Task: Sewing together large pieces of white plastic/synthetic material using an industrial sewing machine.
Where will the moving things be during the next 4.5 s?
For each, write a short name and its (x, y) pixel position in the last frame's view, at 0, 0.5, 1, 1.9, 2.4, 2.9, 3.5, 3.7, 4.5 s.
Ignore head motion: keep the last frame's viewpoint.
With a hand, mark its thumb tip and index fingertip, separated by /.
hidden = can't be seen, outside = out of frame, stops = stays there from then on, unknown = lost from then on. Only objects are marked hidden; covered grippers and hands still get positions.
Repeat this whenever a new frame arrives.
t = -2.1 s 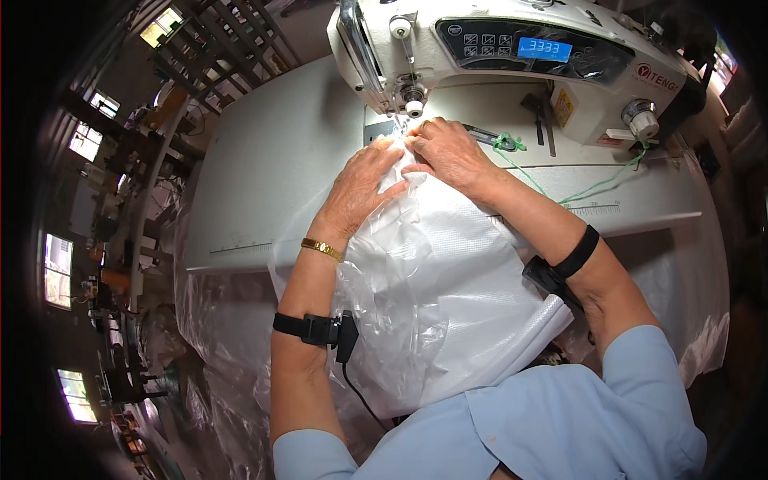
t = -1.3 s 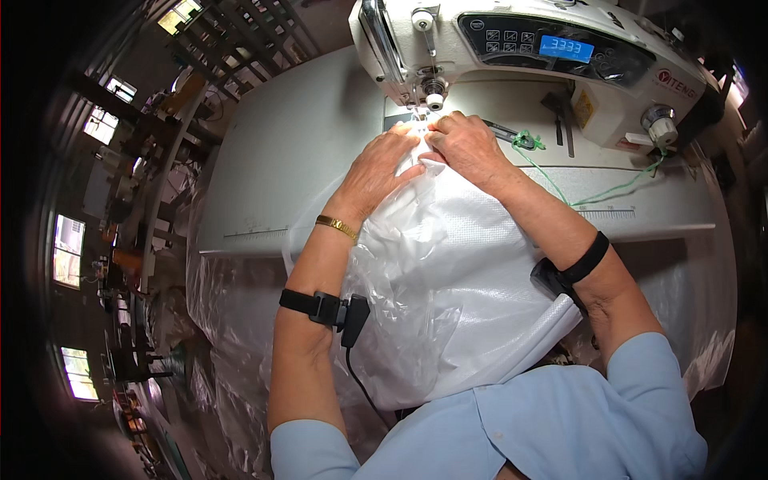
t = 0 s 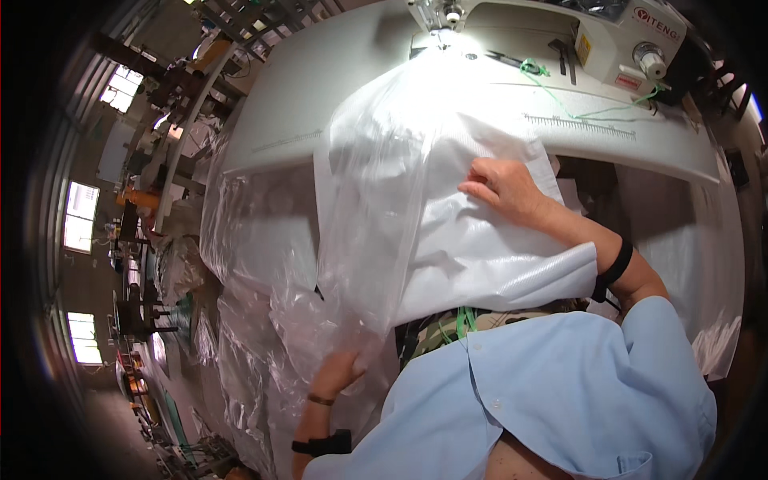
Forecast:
white woven plastic sheet with clear liner: (432, 198) (426, 200) (425, 195) (433, 199) (413, 207) (409, 210) (357, 164) (342, 197) (369, 212)
left hand: (362, 362)/(361, 349) (360, 226)/(365, 207) (383, 228)/(376, 230) (440, 238)/(445, 238) (472, 265)/(468, 267) (445, 282)/(437, 283) (303, 242)/(317, 226) (383, 289)/(381, 290) (423, 309)/(431, 274)
right hand: (465, 190)/(480, 182) (466, 242)/(459, 231) (439, 252)/(429, 243) (539, 209)/(541, 216) (481, 308)/(506, 301) (452, 357)/(448, 338) (306, 285)/(278, 268) (370, 277)/(344, 260) (450, 104)/(445, 100)

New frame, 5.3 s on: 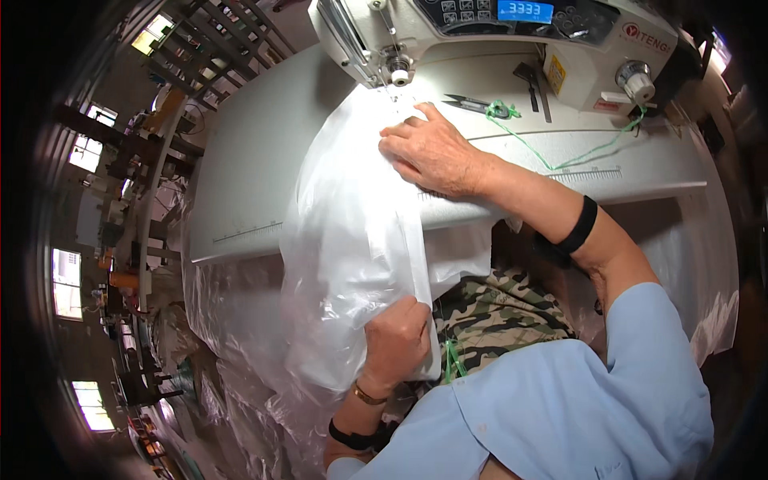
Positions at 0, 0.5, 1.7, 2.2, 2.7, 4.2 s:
white woven plastic sheet with clear liner: (354, 234) (333, 191) (361, 237) (334, 246) (274, 239) (309, 273)
left hand: (416, 320)/(426, 316) (399, 209)/(401, 215) (405, 334)/(397, 320) (270, 350)/(258, 332) (245, 346)/(239, 336) (387, 316)/(384, 321)
right hand: (401, 164)/(392, 150) (396, 163)/(383, 130) (424, 264)/(420, 231) (447, 341)/(419, 316) (388, 341)/(387, 335) (447, 323)/(452, 326)

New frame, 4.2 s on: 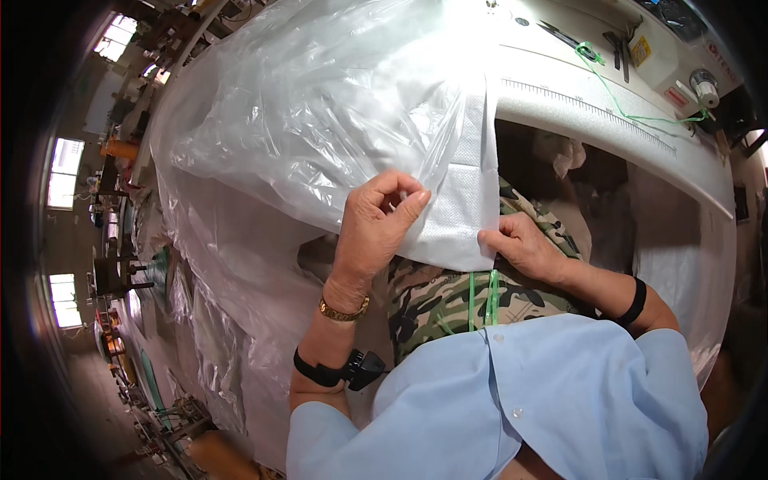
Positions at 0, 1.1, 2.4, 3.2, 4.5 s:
white woven plastic sheet with clear liner: (348, 132) (333, 129) (330, 135) (330, 120) (333, 46)
left hand: (427, 198)/(421, 204) (404, 197)/(402, 202) (444, 225)/(447, 212) (467, 235)/(476, 212) (480, 46)/(475, 40)
right hand: (481, 235)/(480, 245) (427, 217)/(426, 214) (454, 276)/(453, 264) (493, 98)/(500, 94) (492, 45)/(485, 34)

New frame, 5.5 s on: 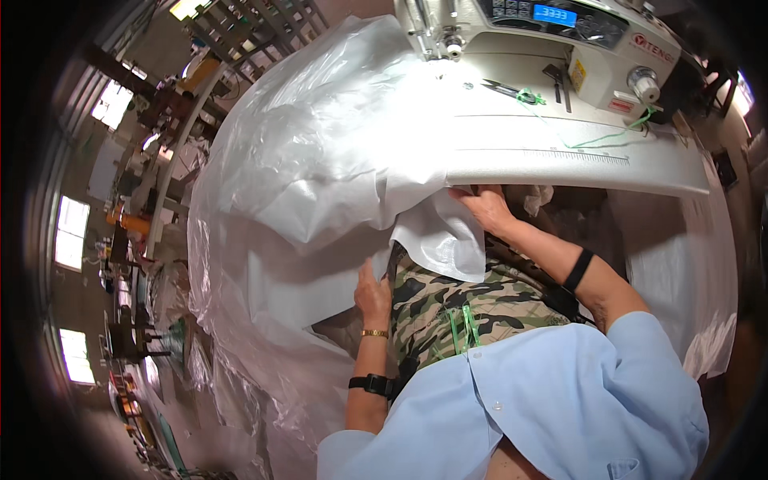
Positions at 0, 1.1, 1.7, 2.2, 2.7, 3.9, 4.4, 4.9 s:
white woven plastic sheet with clear liner: (336, 168) (323, 204) (329, 185) (328, 174) (330, 180) (330, 198) (330, 207) (339, 215)
left hand: (385, 277)/(370, 264) (300, 278)/(289, 267) (278, 242)/(257, 224) (296, 234)/(279, 214) (314, 176)/(308, 162) (338, 244)/(332, 249) (338, 257)/(334, 259) (358, 269)/(354, 260)
right hand: (452, 197)/(465, 197) (472, 258)/(496, 251) (421, 139)/(415, 146) (400, 143)/(392, 148) (389, 179)/(393, 169) (391, 244)/(378, 251) (388, 257)/(386, 267) (410, 277)/(409, 288)

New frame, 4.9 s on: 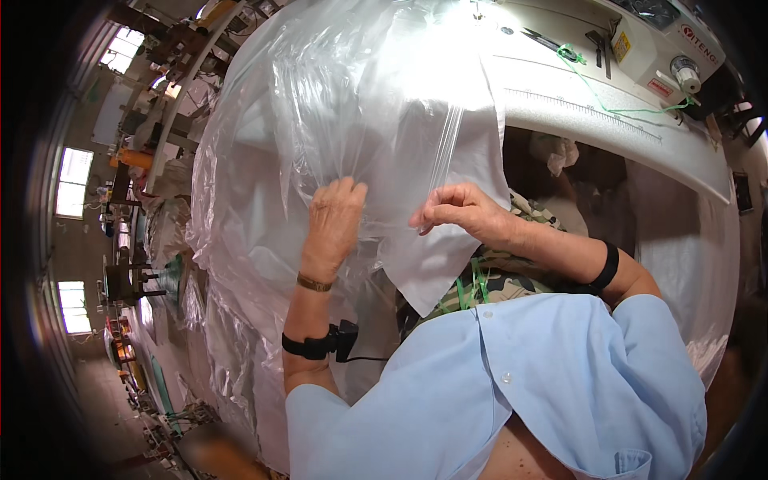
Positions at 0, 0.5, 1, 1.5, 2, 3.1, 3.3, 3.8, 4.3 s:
white woven plastic sheet with clear liner: (354, 138) (359, 133) (356, 132) (341, 145) (337, 160) (369, 70) (360, 64) (348, 83) (355, 106)
left hand: (367, 199)/(364, 189) (446, 183)/(442, 186) (441, 180)/(438, 179) (465, 192)/(466, 187) (463, 197)/(460, 186) (448, 150)/(461, 144) (455, 107)/(462, 107) (458, 63)/(459, 53) (430, 181)/(399, 131)
right hand: (426, 211)/(422, 224) (435, 238)/(428, 232) (502, 173)/(516, 163) (466, 234)/(464, 240) (444, 261)/(439, 251) (465, 76)/(472, 53) (466, 73)/(474, 55) (481, 54)/(470, 41) (478, 216)/(471, 183)

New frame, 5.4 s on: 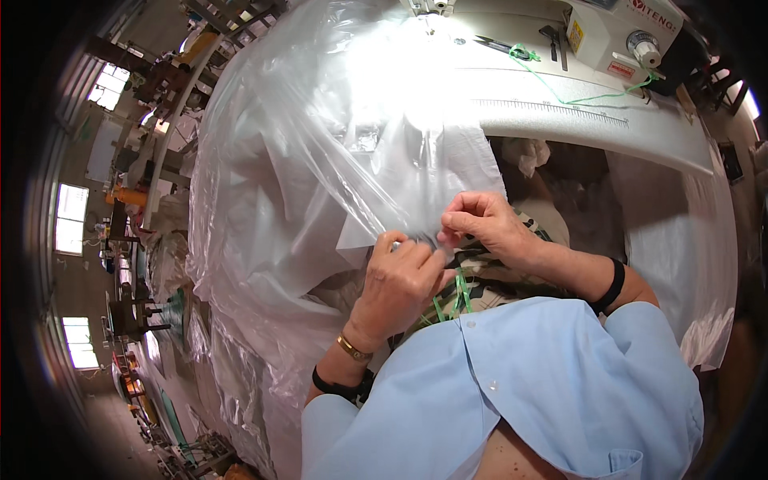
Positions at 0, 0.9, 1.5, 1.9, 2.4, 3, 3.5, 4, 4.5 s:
white woven plastic sheet with clear liner: (330, 150) (333, 137) (330, 141) (323, 146) (312, 150) (304, 142) (311, 160) (323, 121) (325, 88)
left hand: (446, 266)/(443, 260) (441, 185)/(432, 189) (436, 183)/(439, 186) (441, 193)/(440, 199) (413, 189)/(406, 193) (403, 212)/(404, 210) (401, 218)/(407, 187) (417, 208)/(429, 183) (420, 124)/(428, 121)
right hand: (444, 217)/(445, 229) (426, 213)/(427, 219) (470, 197)/(467, 195) (441, 232)/(456, 238) (428, 220)/(425, 202) (446, 163)/(440, 160) (437, 91)/(426, 85) (424, 86)/(422, 80) (431, 77)/(428, 66)

